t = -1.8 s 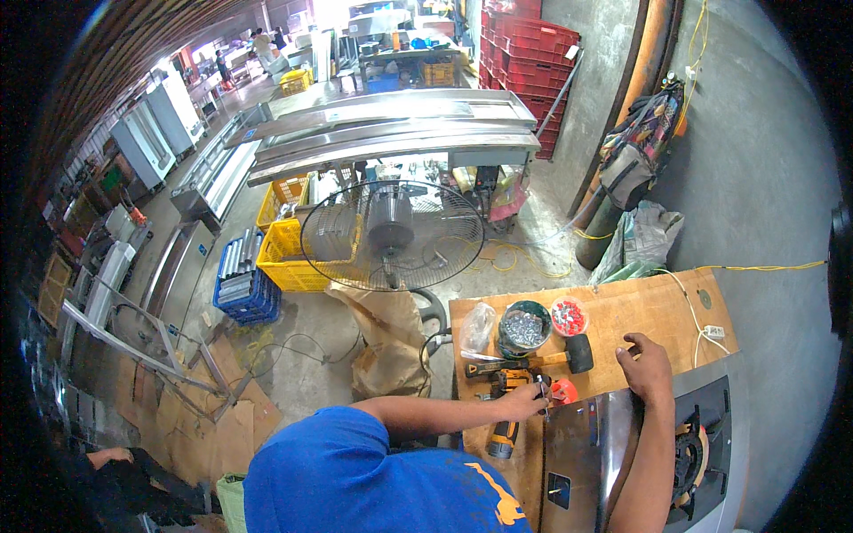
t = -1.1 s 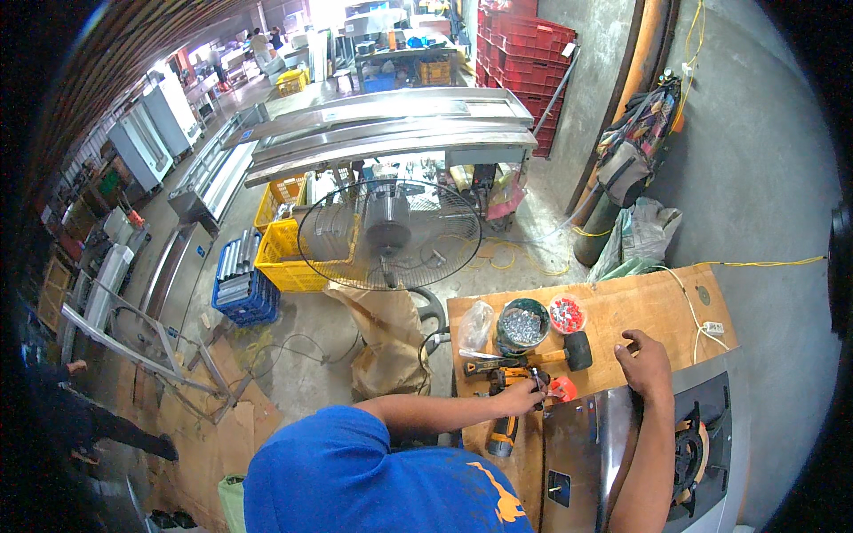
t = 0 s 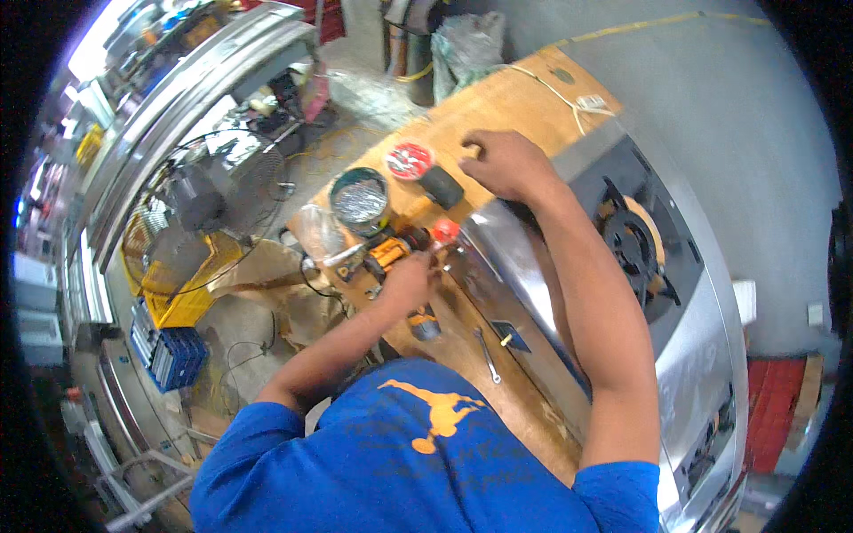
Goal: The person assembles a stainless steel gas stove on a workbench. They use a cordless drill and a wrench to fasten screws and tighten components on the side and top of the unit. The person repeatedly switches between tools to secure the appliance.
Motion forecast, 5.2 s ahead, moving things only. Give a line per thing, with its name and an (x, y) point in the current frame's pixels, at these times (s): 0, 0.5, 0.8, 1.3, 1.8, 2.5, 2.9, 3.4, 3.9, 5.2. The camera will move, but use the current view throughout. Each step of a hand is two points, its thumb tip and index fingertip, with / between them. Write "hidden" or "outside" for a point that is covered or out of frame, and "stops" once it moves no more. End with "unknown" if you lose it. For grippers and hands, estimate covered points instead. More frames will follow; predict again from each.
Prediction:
silver combination wrench: (488, 356) (488, 356) (488, 356) (488, 356) (488, 356) (485, 359) (428, 293) (414, 236) (412, 235) (417, 242)
left hand: (437, 278)/(433, 268) (442, 274)/(434, 272) (443, 275)/(434, 271) (438, 280)/(434, 273) (435, 267)/(436, 258) (467, 355)/(468, 349) (418, 302)/(422, 289) (410, 229)/(410, 225) (409, 231)/(408, 231) (403, 223)/(402, 224)
right hand: (469, 166)/(474, 146) (463, 164)/(469, 144) (462, 164)/(468, 145) (459, 169)/(464, 148) (453, 165)/(453, 142) stops

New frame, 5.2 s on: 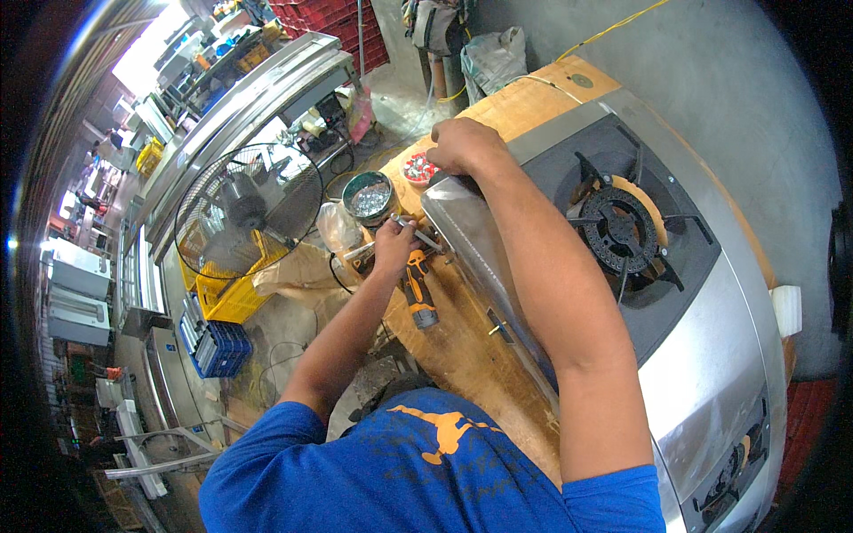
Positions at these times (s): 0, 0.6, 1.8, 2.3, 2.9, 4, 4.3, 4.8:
silver combination wrench: (420, 236) (417, 234) (485, 334) (420, 238) (425, 237) (451, 285) (447, 285) (417, 241)
left hand: (413, 222)/(413, 223) (420, 221)/(410, 221) (482, 326)/(487, 313) (423, 232)/(429, 240) (430, 228)/(427, 235) (451, 299)/(450, 288) (450, 309)/(451, 296) (425, 242)/(422, 243)

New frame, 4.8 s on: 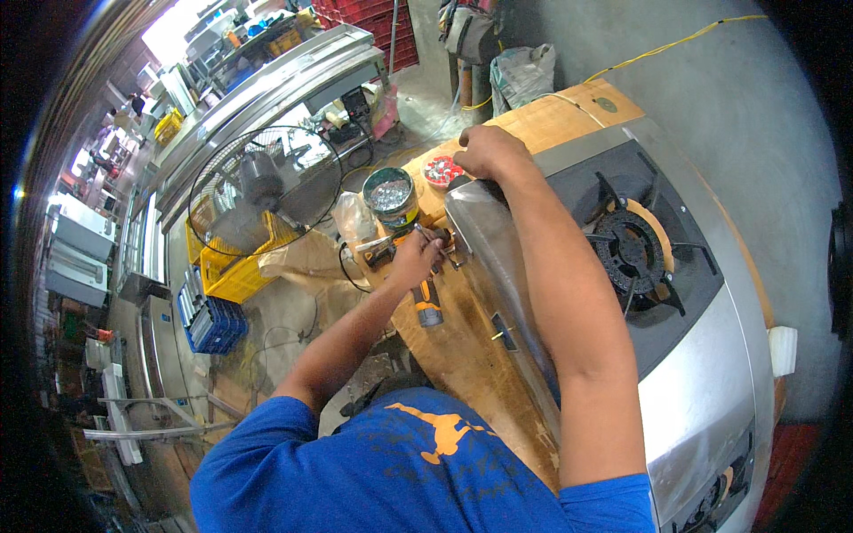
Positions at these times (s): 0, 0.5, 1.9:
silver combination wrench: (432, 241) (433, 226) (413, 194)
left hand: (438, 243)/(435, 244) (440, 225)/(432, 227) (418, 189)/(422, 194)

